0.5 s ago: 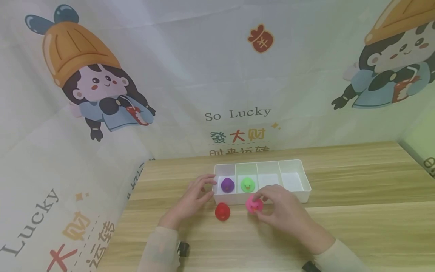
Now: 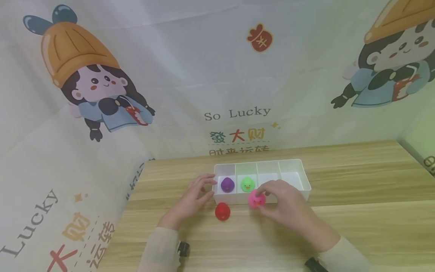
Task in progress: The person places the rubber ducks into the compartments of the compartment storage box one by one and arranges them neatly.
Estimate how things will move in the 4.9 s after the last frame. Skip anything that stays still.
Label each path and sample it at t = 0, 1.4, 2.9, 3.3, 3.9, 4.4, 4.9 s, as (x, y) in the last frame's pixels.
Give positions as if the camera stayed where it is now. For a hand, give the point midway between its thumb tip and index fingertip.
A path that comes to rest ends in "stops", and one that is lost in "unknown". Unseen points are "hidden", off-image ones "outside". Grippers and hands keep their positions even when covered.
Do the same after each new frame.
pink rubber duck: (256, 200) (272, 180) (268, 181) stops
right hand: (249, 196) (264, 179) (258, 178) stops

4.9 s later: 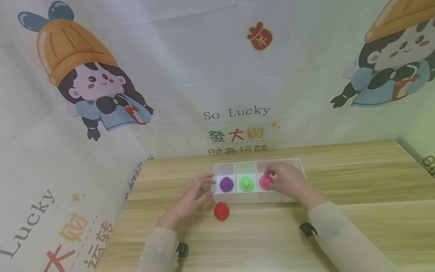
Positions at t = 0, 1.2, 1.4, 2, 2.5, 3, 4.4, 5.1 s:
right hand: (257, 178) (248, 181) (242, 185) (223, 202) (215, 203) stops

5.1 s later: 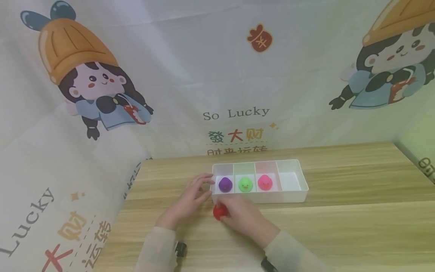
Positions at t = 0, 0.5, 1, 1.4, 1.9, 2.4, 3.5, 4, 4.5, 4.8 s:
red rubber duck: (221, 212) (224, 214) (227, 213) (232, 209) (239, 203) (246, 200) (270, 186) (281, 181) (287, 179) (291, 179)
right hand: (213, 207) (215, 207) (218, 207) (222, 205) (229, 199) (237, 196) (262, 184) (271, 180) (277, 177) (279, 177)

